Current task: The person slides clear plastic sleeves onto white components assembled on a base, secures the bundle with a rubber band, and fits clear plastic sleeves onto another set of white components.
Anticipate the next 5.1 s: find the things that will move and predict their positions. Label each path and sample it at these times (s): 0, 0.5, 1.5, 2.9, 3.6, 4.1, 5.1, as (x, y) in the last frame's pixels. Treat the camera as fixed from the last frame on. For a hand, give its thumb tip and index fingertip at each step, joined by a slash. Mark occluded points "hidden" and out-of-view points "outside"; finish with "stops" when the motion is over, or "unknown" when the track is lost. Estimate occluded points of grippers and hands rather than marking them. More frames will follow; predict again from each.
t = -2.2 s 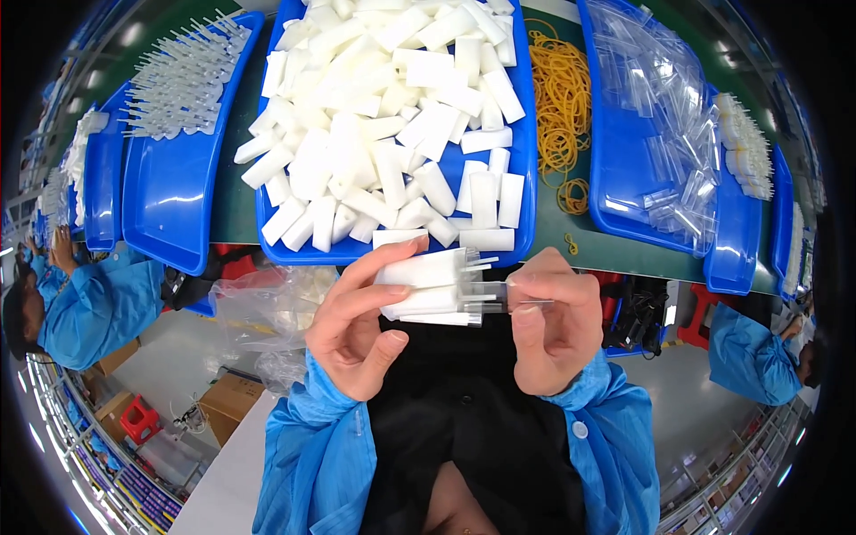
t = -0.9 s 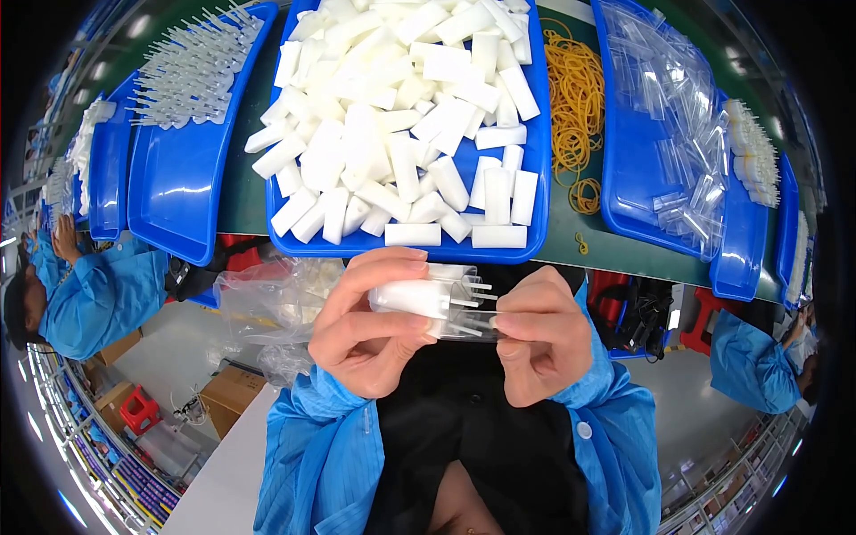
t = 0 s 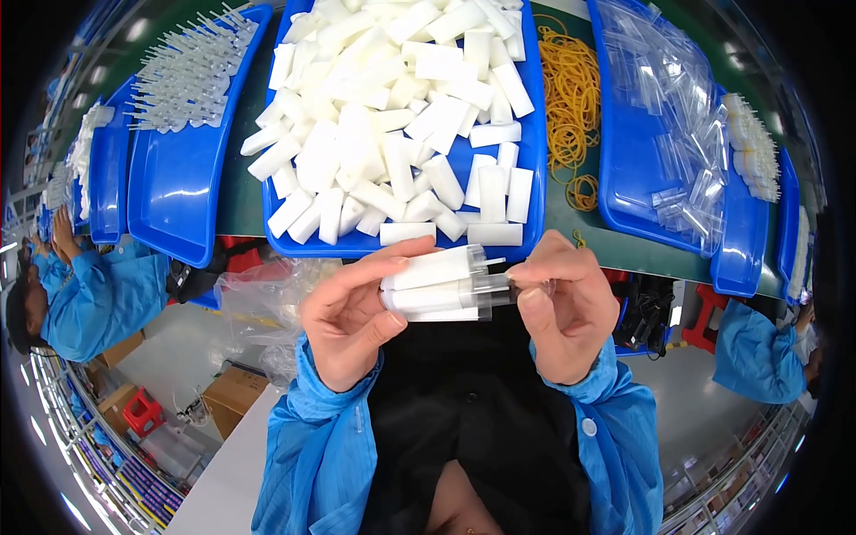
bundle of white wedges on a pronged base: (439, 284) (449, 301) (473, 334) (489, 336) (475, 311) (475, 296) (476, 322)
clear plastic sleeve: (498, 290) (485, 336) (496, 349) (514, 348) (493, 317) hidden hidden
left hand: (406, 323)/(401, 261) (429, 352)/(416, 266) (443, 372)/(436, 311) (462, 360)/(464, 357) (452, 352)/(448, 329) (449, 352)/(443, 279) (450, 364)/(450, 300)
right hand: (508, 297)/(519, 276) (498, 367)/(504, 341) (529, 365)/(538, 366) (540, 352)/(546, 362) (550, 346)/(557, 309) (553, 330)/(550, 276) (507, 377)/(523, 329)

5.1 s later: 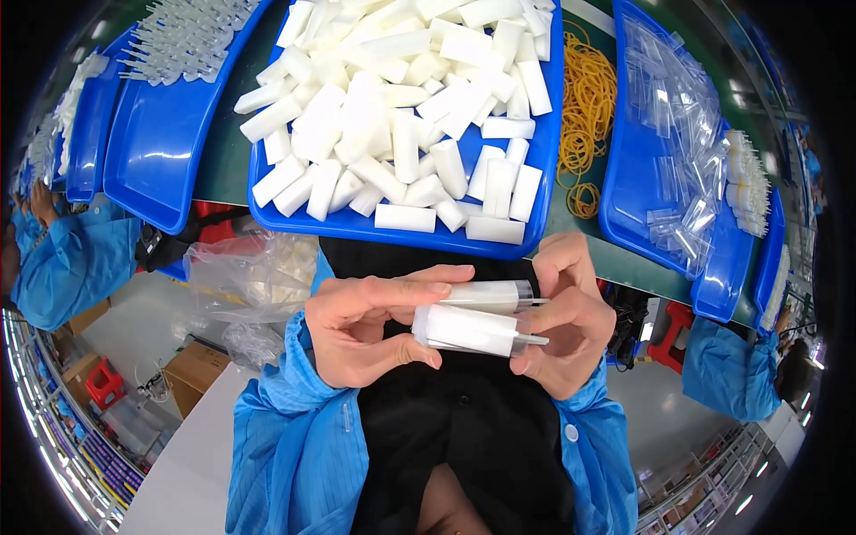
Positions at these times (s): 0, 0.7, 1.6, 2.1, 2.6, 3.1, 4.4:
bundle of white wedges on a pronged base: (471, 318) (469, 298) (423, 308) (414, 301) (402, 299) (388, 310) (397, 279)
yellow rubber band: hidden hidden hidden hidden (590, 158) (505, 305) (480, 327)
left hand: (438, 361)/(447, 293) (434, 343)/(434, 270) (458, 355)/(448, 334) (450, 347)/(440, 327) (444, 346)/(431, 328) (461, 336)/(438, 311) (448, 309)/(455, 280)
right hand: (498, 378)/(519, 330) (505, 388)/(551, 273) (593, 153)/(600, 144) (597, 150)/(610, 150) (602, 156)/(619, 166) (535, 279)/(556, 281) (500, 337)/(501, 297)

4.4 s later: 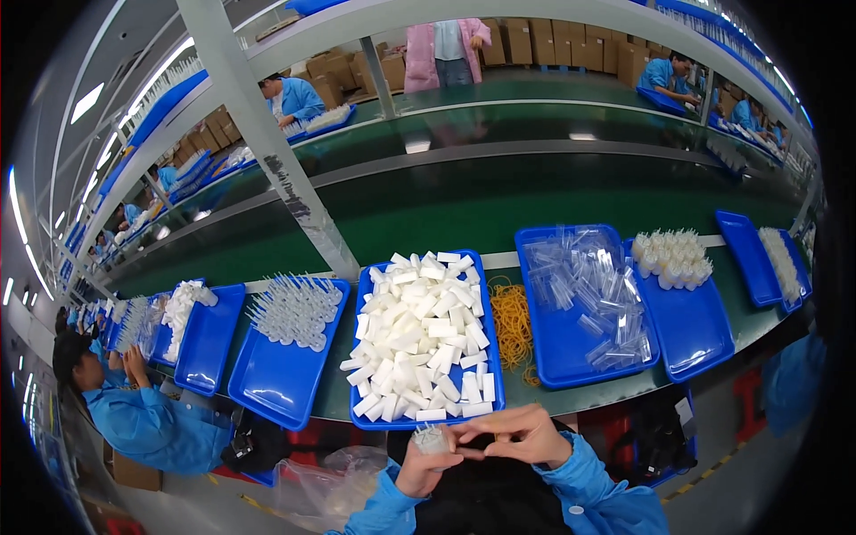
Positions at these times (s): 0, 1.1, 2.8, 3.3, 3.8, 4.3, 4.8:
bundle of white wedges on a pronged base: (431, 440) (471, 461) (425, 436) (457, 449) (468, 452) stops
yellow rubber band: (471, 445) (451, 451) (460, 445) (455, 458) (460, 462) (462, 445) (455, 447)
left hand: (461, 451)/(462, 436) (481, 470)/(454, 416) (467, 440)/(449, 418) (475, 452)/(455, 428) (478, 452)/(460, 436) (479, 447)/(465, 435) (482, 447)/(461, 420)
right hand: (487, 452)/(473, 426) (460, 475)/(456, 452) (460, 475)/(458, 413) (444, 474)/(447, 418) (450, 478)/(456, 423) (466, 457)/(468, 427) (464, 458)/(472, 429)

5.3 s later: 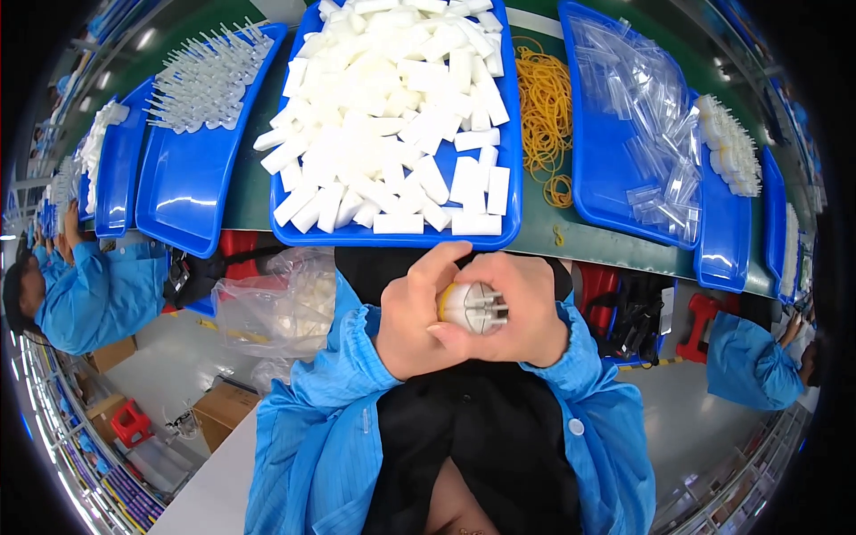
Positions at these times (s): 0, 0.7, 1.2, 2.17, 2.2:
bundle of white wedges on a pronged base: (471, 306) (494, 299) (468, 293) (454, 335) (451, 331)
yellow rubber band: (445, 302) (484, 285) (468, 297) (454, 333) (451, 331)
left hand: (480, 307)/(458, 242) (491, 352)/(491, 227) (465, 336)/(448, 243) (460, 375)/(446, 287) (458, 374)/(444, 288)
right hand: (434, 332)/(468, 284) (480, 300)/(498, 262) (480, 360)/(500, 240) (482, 376)/(514, 273) (483, 386)/(527, 261)

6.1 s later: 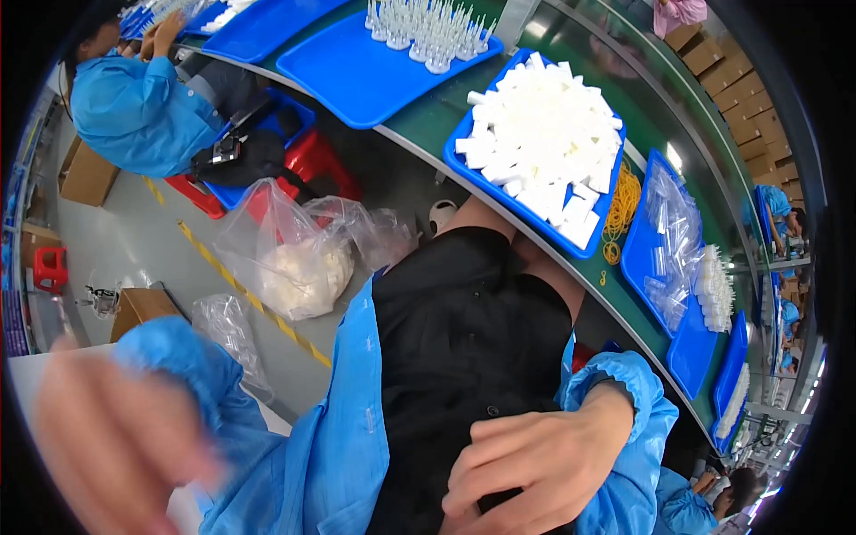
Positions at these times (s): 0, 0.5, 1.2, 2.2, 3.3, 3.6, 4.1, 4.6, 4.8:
translucent pronged base: hidden hidden hidden hidden hidden (355, 39) (356, 29) (347, 51) (472, 130)
white foam wedge: hidden hidden hidden hidden hidden hidden hidden (584, 149) (600, 160)
right hand: outside/(469, 532) (512, 524)/(484, 531) (538, 452)/(521, 449) (527, 297)/(532, 296) (594, 209)/(597, 203) (592, 199)/(597, 190) (585, 167)/(598, 151) (586, 163)/(593, 146) (595, 170)/(603, 154)

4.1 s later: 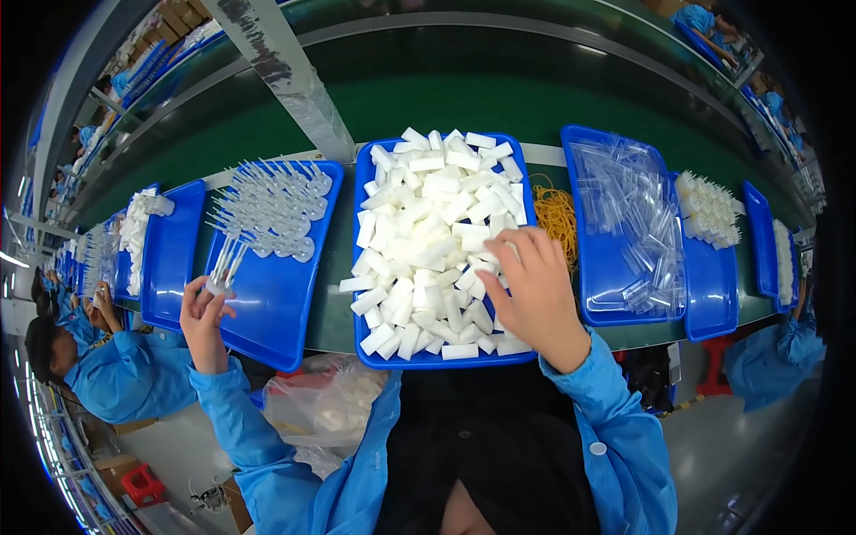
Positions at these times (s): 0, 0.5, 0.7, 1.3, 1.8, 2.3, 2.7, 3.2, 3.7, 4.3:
translucent pronged base: (223, 270) (232, 328) (361, 352) (469, 346) (468, 343) (471, 344) (463, 352) (445, 355) (457, 345) (474, 345)
white foam wedge: hidden (483, 246) (500, 270) (538, 324) (525, 330) (491, 353) (468, 366) (445, 368) (465, 359) (484, 359)
white foam wedge: hidden hidden hidden hidden hidden hidden hidden (496, 289) (522, 320) (539, 330)
left hand: (222, 293)/(211, 275) (228, 352)/(218, 322) (344, 378)/(341, 329) (449, 376)/(442, 338) (454, 373)/(450, 347) (464, 375)/(449, 331) (450, 375)/(442, 337) (423, 376)/(419, 337) (435, 364)/(435, 343) (463, 373)/(454, 335)
right hand: (492, 274)/(496, 249) (494, 257)/(489, 238) (500, 287)/(500, 258) (557, 321)/(555, 304) (541, 319)/(537, 305) (510, 354)/(514, 338) (513, 331)/(515, 312) (496, 289)/(485, 274) (542, 305)/(523, 307) (556, 290)/(551, 303)

